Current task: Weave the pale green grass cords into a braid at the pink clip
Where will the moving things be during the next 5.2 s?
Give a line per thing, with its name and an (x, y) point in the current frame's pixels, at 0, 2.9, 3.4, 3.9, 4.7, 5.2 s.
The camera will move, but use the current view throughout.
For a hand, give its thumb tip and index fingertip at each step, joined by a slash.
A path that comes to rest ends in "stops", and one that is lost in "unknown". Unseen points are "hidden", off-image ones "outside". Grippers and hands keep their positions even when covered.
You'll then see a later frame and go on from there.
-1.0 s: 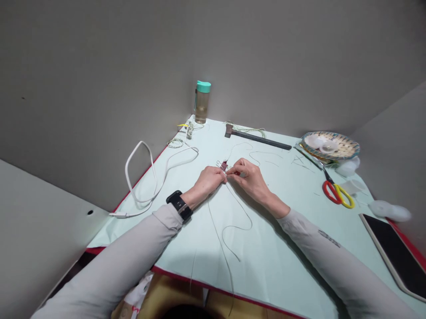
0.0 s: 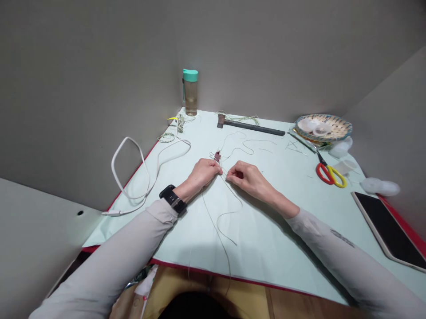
pale green grass cords: (223, 175) (220, 166) stops
right hand: (228, 176)/(229, 179) (222, 162)/(220, 165) (220, 159)/(219, 164) (218, 158)/(224, 167) (218, 157)/(220, 165) (223, 156)/(222, 159)

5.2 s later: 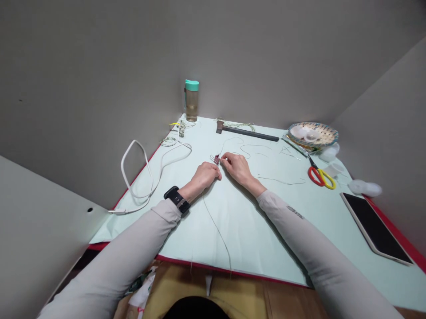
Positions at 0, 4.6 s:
pale green grass cords: (220, 166) (224, 177)
right hand: (222, 159)/(221, 163) (245, 197)/(244, 202)

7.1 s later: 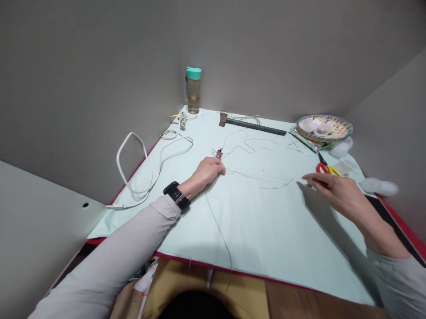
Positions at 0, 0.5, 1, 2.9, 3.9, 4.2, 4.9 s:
pale green grass cords: (228, 171) (223, 167) (223, 165) (221, 167) (221, 164) stops
right hand: (304, 181)/(300, 179) (223, 167)/(224, 171) (231, 160)/(230, 165) (226, 177)/(222, 181) (224, 165)/(221, 168) (221, 165)/(222, 167) (226, 163)/(220, 165)

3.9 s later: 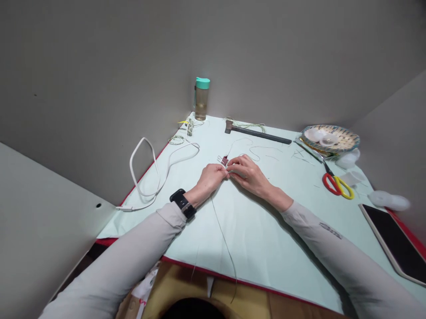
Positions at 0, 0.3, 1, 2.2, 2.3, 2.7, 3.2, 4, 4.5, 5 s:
pale green grass cords: (227, 170) (226, 170) (226, 169) (229, 173) (230, 174) (228, 173) (231, 175) (233, 179) (233, 178) (228, 172)
right hand: (230, 172)/(227, 174) (227, 172)/(228, 174) (233, 170)/(226, 172) (232, 179)/(231, 180) (233, 181)/(232, 183) (230, 176)/(230, 175) (250, 178)/(250, 184) (254, 204)/(262, 210) (272, 176)/(269, 171) (236, 172)/(237, 177)

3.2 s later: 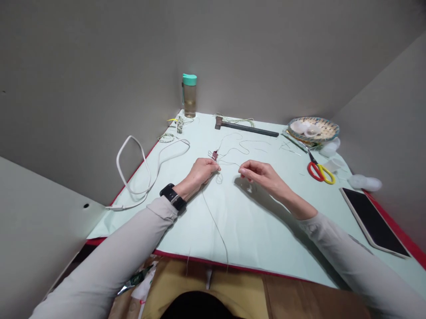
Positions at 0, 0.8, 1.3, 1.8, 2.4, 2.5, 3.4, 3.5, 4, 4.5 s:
right hand: (238, 170)/(240, 176) (243, 194)/(251, 200) (260, 168)/(257, 163) (227, 166)/(227, 171) (232, 157)/(232, 160) (232, 157)/(232, 160) (219, 173)/(214, 171) (219, 173)/(214, 171) (222, 172)/(216, 172) (219, 167)/(218, 173)

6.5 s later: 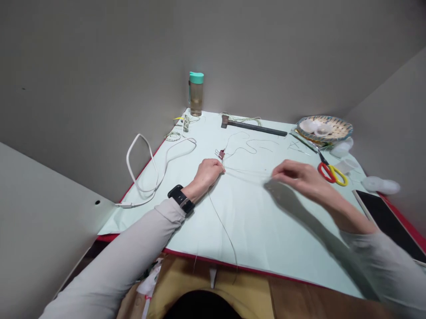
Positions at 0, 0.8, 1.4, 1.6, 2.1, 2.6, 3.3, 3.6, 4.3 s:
pale green grass cords: (228, 170) (225, 167) (225, 163) (225, 162) (225, 169) (224, 165) (224, 163) (223, 163) (225, 167)
right hand: (274, 176)/(274, 180) (228, 166)/(229, 173) (235, 154)/(234, 159) (235, 155)/(234, 158) (229, 181)/(226, 185) (223, 158)/(220, 161) (227, 164)/(224, 167) (225, 167)/(226, 169) (232, 169)/(228, 172)

